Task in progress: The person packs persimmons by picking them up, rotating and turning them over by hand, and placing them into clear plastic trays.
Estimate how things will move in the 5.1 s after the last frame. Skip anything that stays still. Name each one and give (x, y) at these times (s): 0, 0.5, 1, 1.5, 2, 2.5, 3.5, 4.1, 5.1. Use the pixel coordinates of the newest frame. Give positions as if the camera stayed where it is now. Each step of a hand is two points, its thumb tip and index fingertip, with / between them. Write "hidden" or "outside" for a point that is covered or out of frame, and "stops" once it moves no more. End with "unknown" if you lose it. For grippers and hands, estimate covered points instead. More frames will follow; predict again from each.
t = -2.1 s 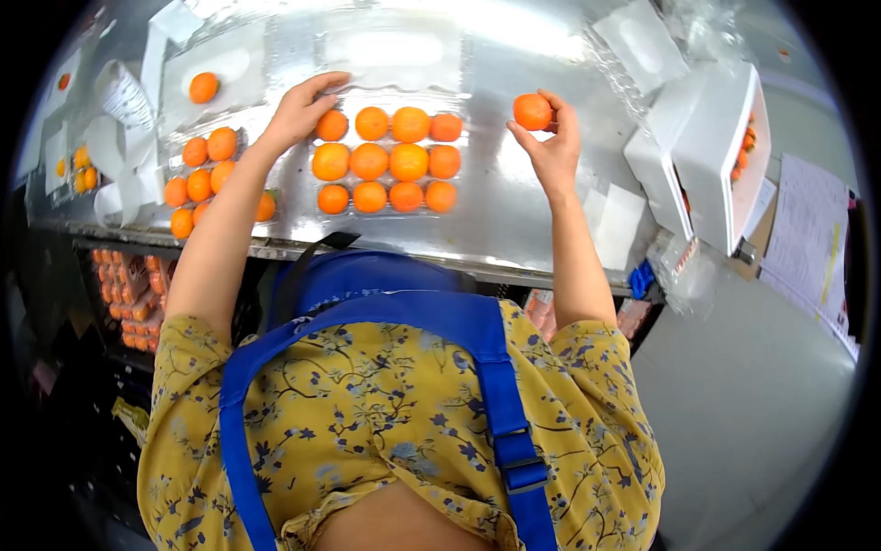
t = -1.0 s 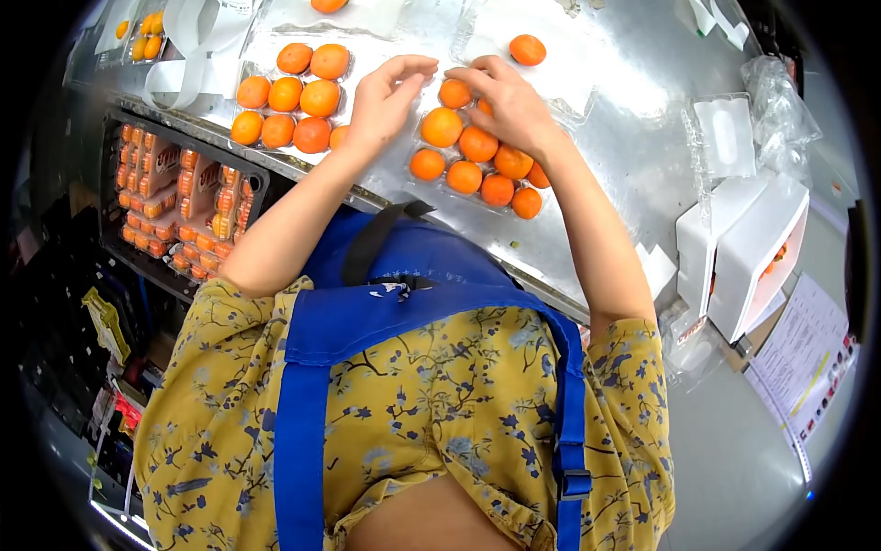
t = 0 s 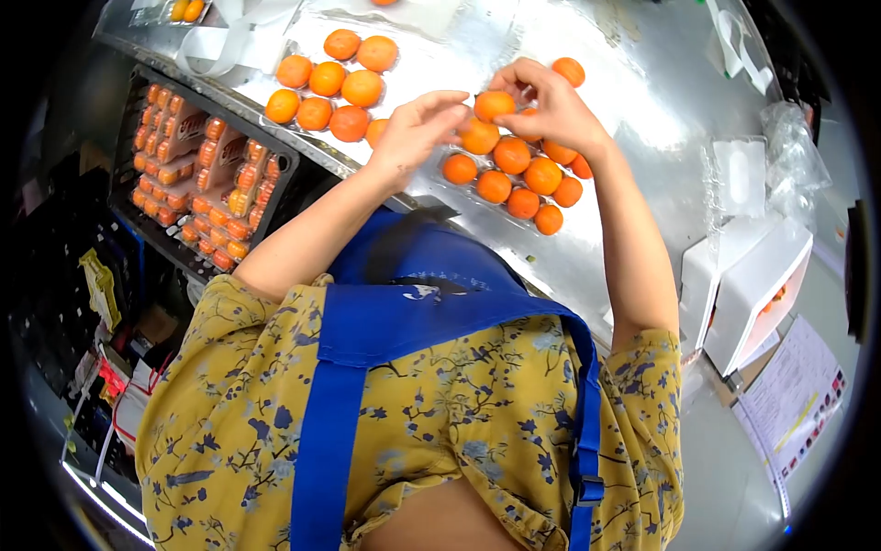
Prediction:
small orange persimmon: (494, 106) (492, 126) (486, 133) (504, 133) (508, 137) (616, 103) (604, 100) stops
orange persimmon with green calyx: (529, 121) (529, 121) (529, 121) (529, 121) (529, 121) (529, 121) (535, 124) (527, 134) (508, 127)
left hand: (459, 110)/(469, 100) (468, 123)/(492, 105) (461, 131)/(488, 108) (481, 130)/(508, 105) (490, 113)/(513, 111) (469, 107)/(494, 120) (449, 115)/(472, 119) (519, 170)/(529, 97) (465, 99)/(522, 126)
right hand: (501, 120)/(498, 93) (478, 143)/(489, 106) (508, 128)/(490, 107) (498, 161)/(511, 108) (498, 161)/(513, 111) (606, 107)/(623, 91) (539, 136)/(542, 103) (560, 120)/(523, 116) (507, 160)/(510, 92)

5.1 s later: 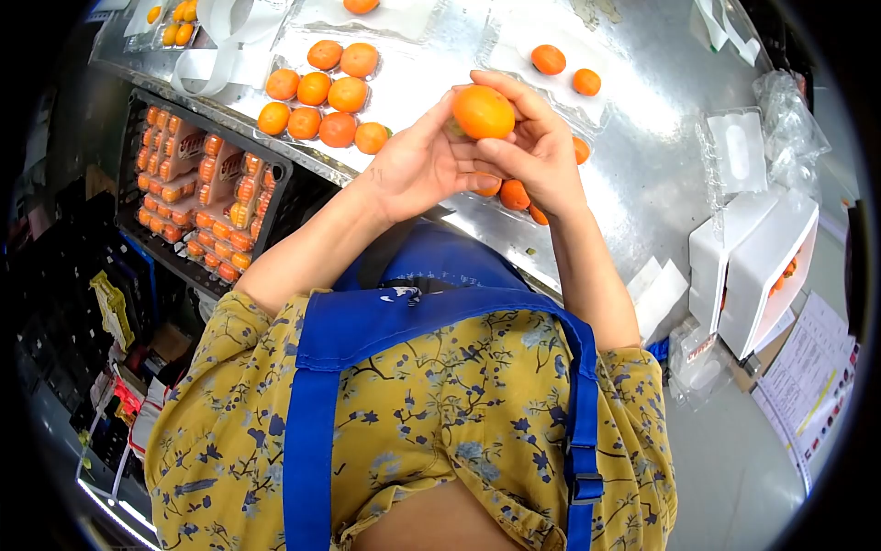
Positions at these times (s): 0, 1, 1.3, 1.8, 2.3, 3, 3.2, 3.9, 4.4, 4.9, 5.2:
orange persimmon with green calyx: (483, 113) (479, 120) (462, 119) (413, 112) (389, 65) (393, 65) (390, 58) (492, 108) (492, 103) (494, 107) (500, 108)
left hand: (437, 90)/(497, 111) (476, 139)/(474, 98) (469, 155)/(458, 87) (429, 138)/(416, 89) (401, 82)/(388, 50) (404, 78)/(378, 54) (404, 74)/(377, 44) (479, 141)/(461, 64) (486, 144)/(472, 83) (490, 141)/(481, 86) (490, 139)/(490, 81)
right hand: (479, 142)/(477, 77) (469, 144)/(486, 89) (477, 161)/(492, 89) (457, 146)/(467, 92) (514, 146)/(526, 106) (572, 144)/(588, 118) (576, 139)/(591, 115) (486, 135)/(500, 84) (510, 117)/(498, 84) (525, 99)/(480, 93) (524, 103)/(499, 78)

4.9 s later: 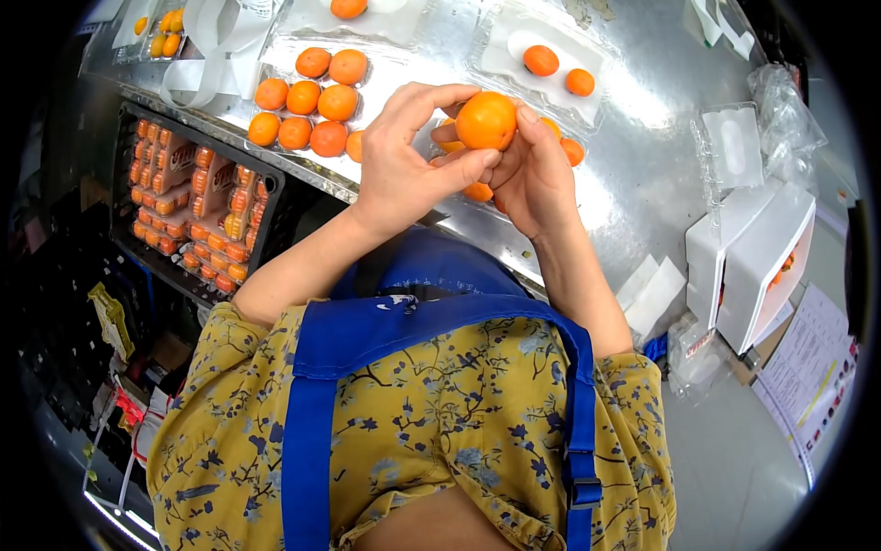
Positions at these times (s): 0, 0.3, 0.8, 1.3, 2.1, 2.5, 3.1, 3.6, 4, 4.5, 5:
orange persimmon with green calyx: (486, 121) (492, 124) (507, 122) (515, 120) (487, 129) (493, 133) (489, 127) (422, 95) (382, 68) (389, 73) (391, 71)
left hand: (483, 152)/(472, 95) (483, 150)/(481, 91) (487, 157)/(484, 90) (477, 151)/(448, 70) (482, 169)/(446, 57) (481, 172)/(446, 59) (475, 157)/(468, 94) (436, 115)/(419, 72) (392, 80)/(378, 51) (389, 86)/(379, 56) (385, 82)/(391, 55)
right hand: (518, 108)/(472, 102) (517, 113)/(491, 86) (520, 130)/(501, 87) (493, 150)/(519, 72) (515, 146)/(520, 92) (488, 154)/(494, 102) (481, 152)/(497, 94) (459, 153)/(472, 88) (493, 161)/(511, 110) (559, 145)/(583, 110) (567, 148)/(588, 115)

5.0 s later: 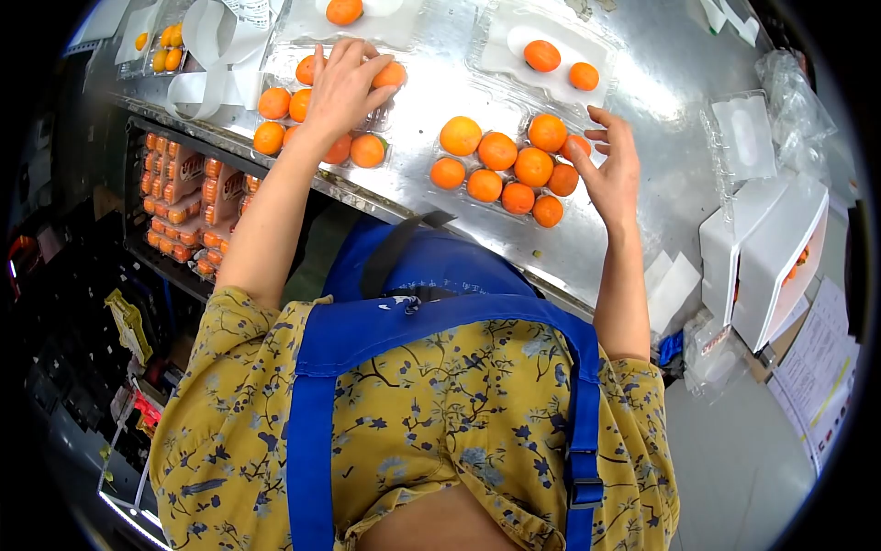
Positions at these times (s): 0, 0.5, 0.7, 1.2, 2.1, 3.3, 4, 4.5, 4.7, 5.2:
large orange persimmon: (546, 132) (546, 132) (546, 132) (549, 134) (538, 140) (514, 139) (499, 148) (500, 154) stops
left hand: (384, 87)/(388, 59) (386, 87)/(384, 57) (392, 85)/(379, 54) (392, 87)/(378, 52) (514, 146)/(523, 106) (459, 122)/(486, 122) (487, 177)/(494, 115) (491, 180)/(482, 117) (486, 177)/(467, 103) (486, 172)/(491, 124)
right hand: (571, 145)/(591, 110) (567, 146)/(585, 112) (566, 147)/(584, 116) (544, 151)/(557, 116) (511, 162)/(543, 111) (500, 166)/(515, 111) (496, 180)/(492, 121) (493, 163)/(486, 117) (520, 150)/(480, 116) (509, 143)/(472, 117)

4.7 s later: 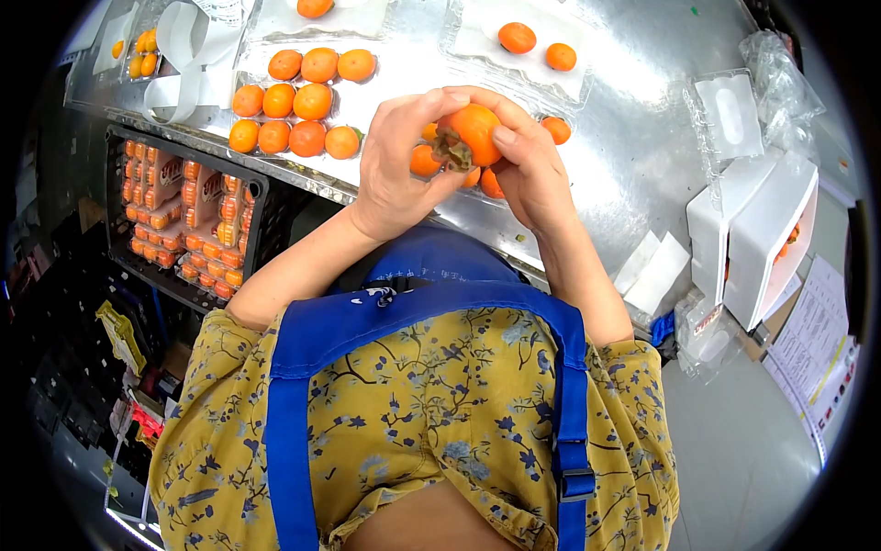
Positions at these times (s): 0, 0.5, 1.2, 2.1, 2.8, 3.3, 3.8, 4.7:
large orange persimmon: (471, 135) (478, 138) (462, 101) (456, 105) (454, 116) (467, 83) (453, 84) (452, 82)
left hand: (460, 161)/(432, 82) (461, 155)/(459, 103) (467, 138)/(440, 65) (418, 85)/(464, 102) (420, 90)/(475, 118) (389, 106)/(419, 117) (397, 108)/(423, 116) (385, 109)/(408, 113)
right hand: (492, 130)/(450, 98) (480, 123)/(442, 99) (495, 112)/(458, 78) (463, 144)/(456, 76) (464, 153)/(456, 87) (464, 100)/(472, 64) (454, 100)/(453, 67) (511, 131)/(520, 105)

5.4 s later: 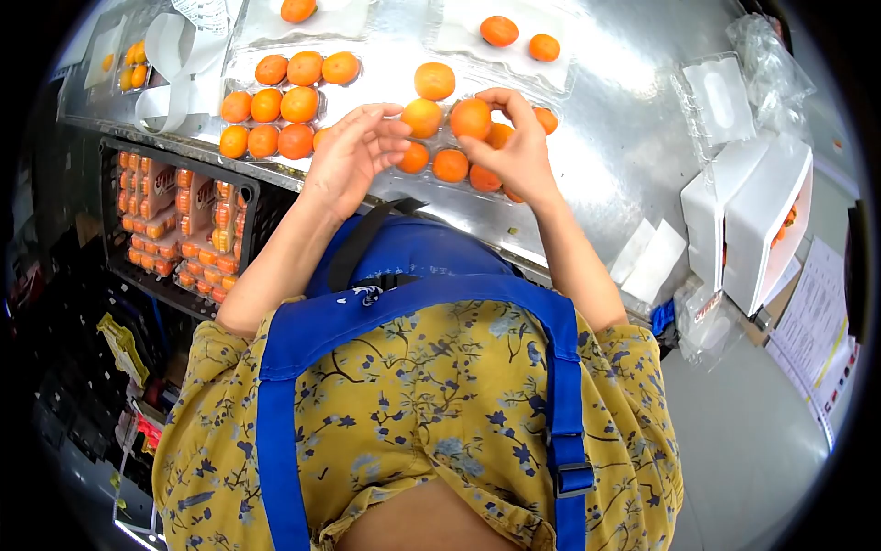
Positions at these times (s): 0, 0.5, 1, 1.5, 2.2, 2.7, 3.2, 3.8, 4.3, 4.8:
deep orange persimmon: (469, 120) (466, 109) (449, 102) (435, 109) (477, 108) (435, 104) (435, 108) (432, 113) (451, 118) (482, 92)
left hand: (373, 111)/(396, 109) (458, 156)/(455, 74) (448, 145)/(440, 68) (406, 96)/(440, 98) (440, 151)/(433, 72) (443, 141)/(426, 70) (430, 119)/(429, 75) (425, 116)/(428, 79) (431, 119)/(436, 88) (401, 111)/(408, 93)
right hand: (463, 136)/(480, 98) (497, 89)/(454, 93) (451, 130)/(458, 79) (444, 150)/(451, 67) (514, 85)/(450, 95) (467, 102)/(456, 78) (447, 141)/(439, 75) (446, 145)/(438, 80) (452, 145)/(458, 83) (476, 115)/(485, 72)

